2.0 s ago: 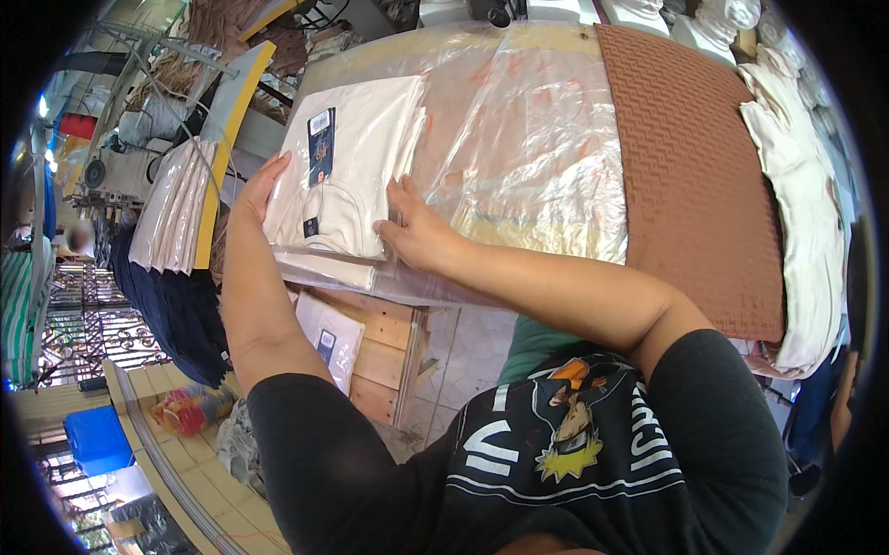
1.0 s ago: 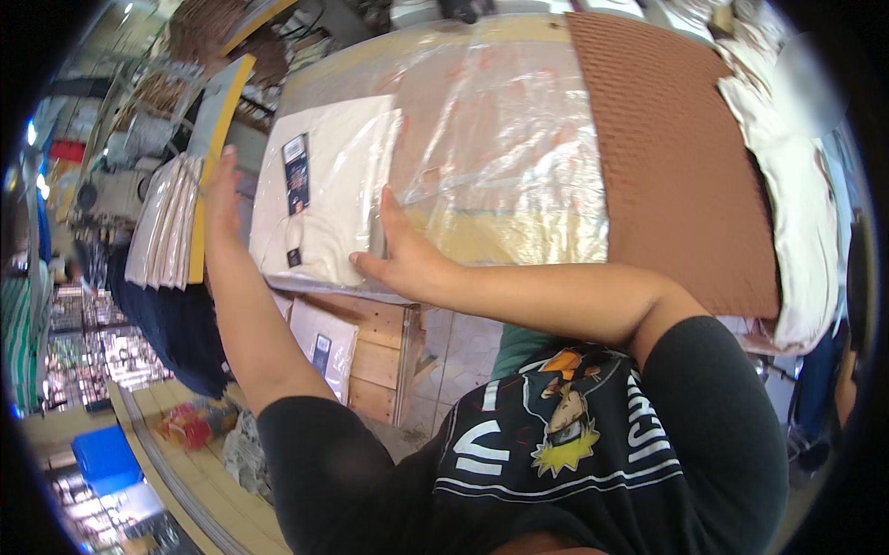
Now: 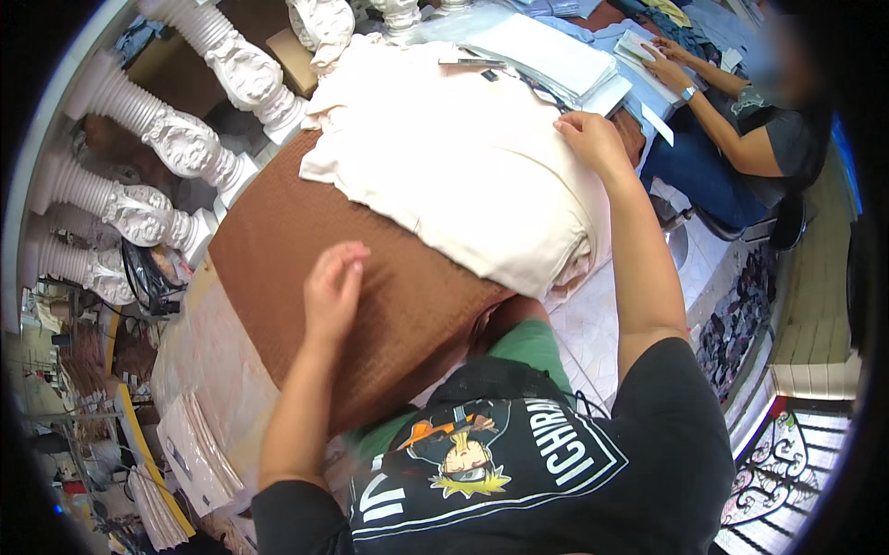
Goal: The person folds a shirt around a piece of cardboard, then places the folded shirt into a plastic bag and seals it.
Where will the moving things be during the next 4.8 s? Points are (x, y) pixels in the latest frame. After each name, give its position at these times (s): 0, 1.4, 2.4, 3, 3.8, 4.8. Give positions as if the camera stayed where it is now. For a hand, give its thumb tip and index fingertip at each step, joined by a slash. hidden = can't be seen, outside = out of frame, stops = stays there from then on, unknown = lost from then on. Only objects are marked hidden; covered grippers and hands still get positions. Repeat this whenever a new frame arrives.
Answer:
cream shirt with hang tag: (458, 160) (438, 233) (430, 237) (423, 218) (431, 224) (440, 221)
left hand: (354, 262)/(362, 254) (275, 280)/(265, 268) (351, 295)/(329, 269) (308, 308)/(313, 274) (308, 264)/(301, 257) (240, 287)/(242, 280)
right hand: (556, 126)/(562, 127) (430, 332)/(423, 328) (435, 341)/(422, 333) (421, 332)/(423, 321) (435, 349)/(437, 340) (616, 122)/(618, 120)

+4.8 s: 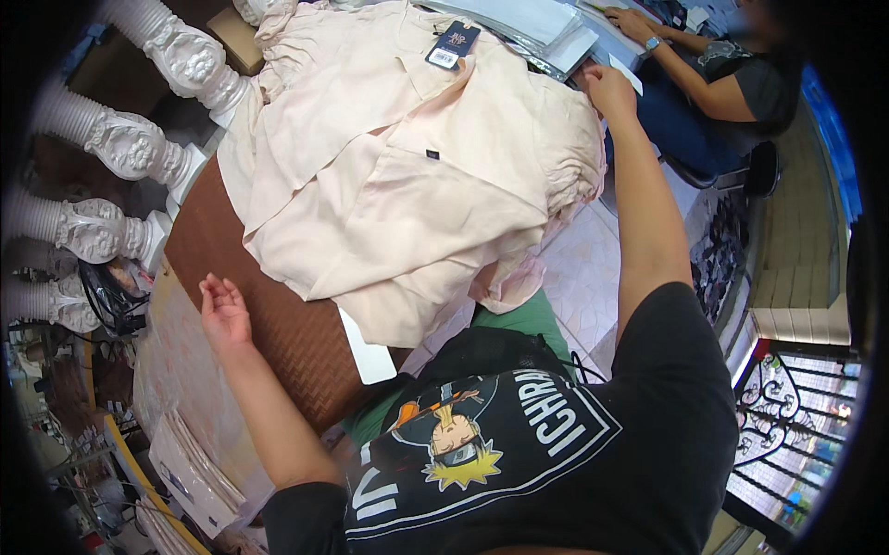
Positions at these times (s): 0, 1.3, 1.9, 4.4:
cream shirt with hang tag: (403, 187) (386, 193) (419, 155) outside
left hand: (201, 291)/(202, 282) (260, 215)/(252, 218) (262, 170)/(276, 141) unknown
right hand: (582, 73)/(584, 70) (469, 128)/(469, 126) (380, 308)/(388, 277) unknown

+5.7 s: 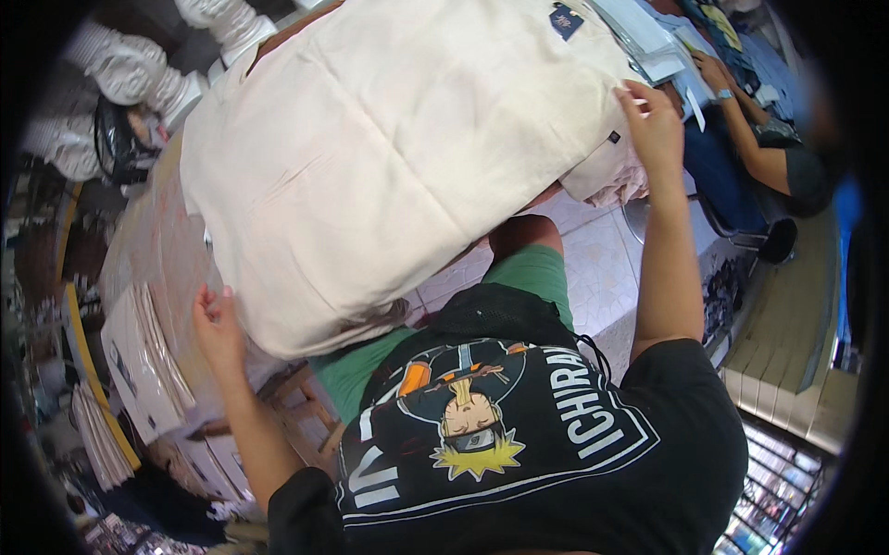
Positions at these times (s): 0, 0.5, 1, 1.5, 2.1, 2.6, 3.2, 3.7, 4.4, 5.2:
cream shirt with hang tag: (403, 160) (387, 151) (403, 158) (373, 151) (364, 179) (364, 173) (355, 165) (362, 165) (354, 166) (346, 172)
left hand: (225, 290)/(207, 287) (247, 317)/(245, 311) (254, 344)/(254, 338) (215, 306)/(197, 289) (184, 185)/(178, 194) (238, 273)/(227, 281) (211, 256)/(202, 258) (220, 231)/(207, 237) (198, 238)/(205, 231) (166, 256)/(155, 252)
right hand: (616, 91)/(628, 83) (634, 85)/(630, 89) (645, 166)/(647, 172) outside outside (361, 209)/(338, 174) (355, 217)/(338, 182) stops

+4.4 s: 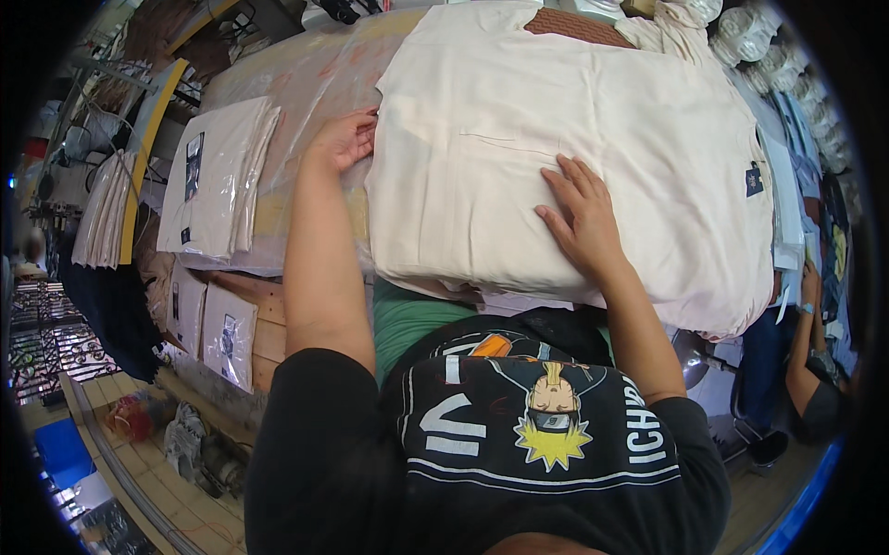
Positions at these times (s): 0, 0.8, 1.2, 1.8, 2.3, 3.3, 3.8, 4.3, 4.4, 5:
cream shirt with hang tag: (563, 166) (563, 168) (561, 168) (565, 171) (558, 161) (554, 166) (558, 166) (562, 162) (562, 162) (548, 183)
left hand: (373, 109)/(380, 108) (335, 99)/(325, 87) (328, 109)/(325, 110) (364, 165)/(335, 158) (393, 148)/(373, 146) (413, 139)/(429, 150) (409, 136)/(419, 140) (342, 151)/(337, 155) (376, 127)/(364, 124) unknown

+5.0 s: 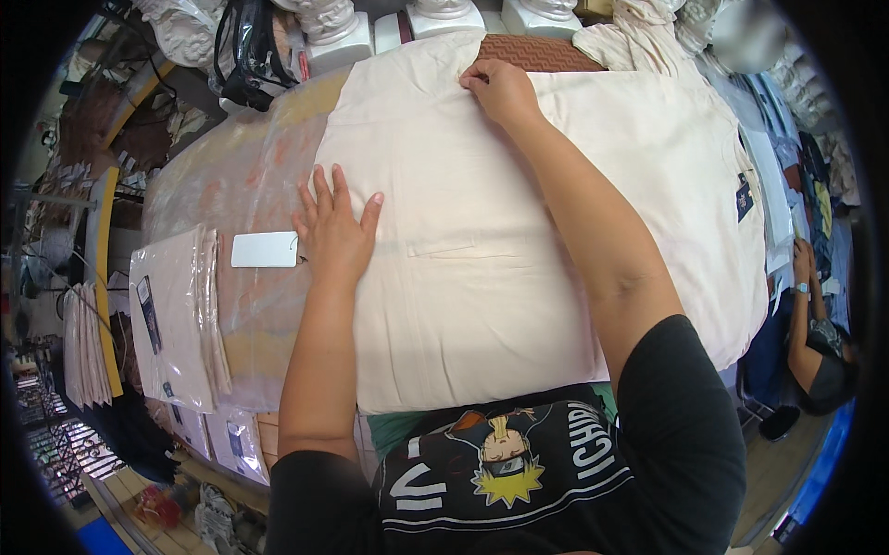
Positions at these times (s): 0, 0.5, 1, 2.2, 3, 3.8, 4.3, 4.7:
cream shirt with hang tag: (521, 236) (596, 281) stops
white cardboard sheet: hidden hidden hidden hidden (528, 274) (484, 325) (495, 348) (487, 343)
clear plastic bag: hidden hidden hidden hidden (494, 281) (493, 371) (516, 412) (549, 412)
right hand: (468, 80)/(470, 78) (723, 128)/(712, 124) (740, 366)/(749, 366) (778, 241)/(778, 222) (582, 363)/(596, 316) (685, 340)/(657, 325) (686, 317)/(743, 294) (703, 286)/(699, 277)

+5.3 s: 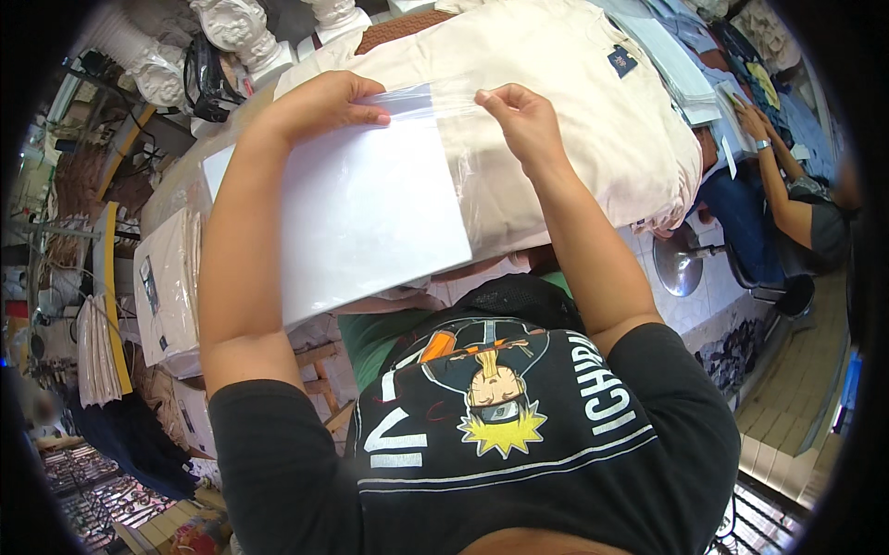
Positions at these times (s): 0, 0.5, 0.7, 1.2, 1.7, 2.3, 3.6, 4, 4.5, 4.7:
white cardboard sheet: (347, 208) (345, 223) stops
clear plastic bag: (389, 197) (399, 210) (401, 211) (395, 214) (390, 216) (404, 209) (417, 203) (412, 201) (379, 212) (388, 198)
left hand: (385, 121)/(379, 105) (423, 127)/(416, 118) (424, 129)/(418, 121) (404, 122)/(402, 101) (411, 187)/(430, 169) (445, 184)/(442, 158) (450, 213)/(445, 174) (452, 195)/(445, 188) (455, 187)/(448, 181) (360, 174)/(319, 159)
right hand: (477, 96)/(480, 105) (438, 125)/(451, 127) (445, 119)/(455, 123) (468, 114)/(501, 131) (430, 186)/(455, 184) (464, 168)/(468, 173) (528, 191)/(540, 205) (479, 165)/(473, 159) (455, 170)/(453, 167) (447, 161)/(453, 159)

